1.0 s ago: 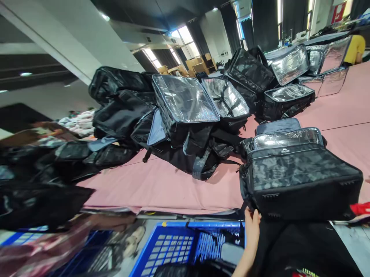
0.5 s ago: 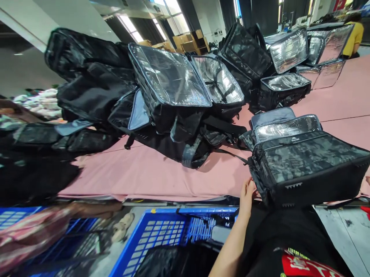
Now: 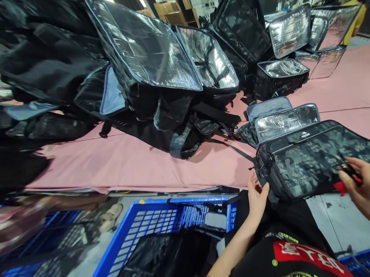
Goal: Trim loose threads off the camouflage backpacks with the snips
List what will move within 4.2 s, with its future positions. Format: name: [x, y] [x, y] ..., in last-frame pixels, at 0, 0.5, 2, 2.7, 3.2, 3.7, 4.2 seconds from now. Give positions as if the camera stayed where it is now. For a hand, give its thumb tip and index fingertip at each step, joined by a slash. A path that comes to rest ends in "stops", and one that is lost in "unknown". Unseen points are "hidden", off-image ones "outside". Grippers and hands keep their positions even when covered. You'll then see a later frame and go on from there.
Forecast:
black thread snips with red ribbon: [350, 171] [288, 178] [277, 178] [267, 166] [277, 170] [290, 218] [288, 216]
left hand: [266, 185]/[256, 175] [265, 173]/[267, 170] [257, 161]/[257, 156] [253, 167]/[256, 169] [239, 172]/[245, 176] [278, 203]/[276, 205] [252, 187]/[253, 195]
right hand: [340, 176]/[345, 160] [286, 181]/[287, 174] [275, 180]/[276, 175] [266, 172]/[268, 171] [276, 174]/[277, 167] [296, 222]/[290, 223] [294, 219]/[288, 224]

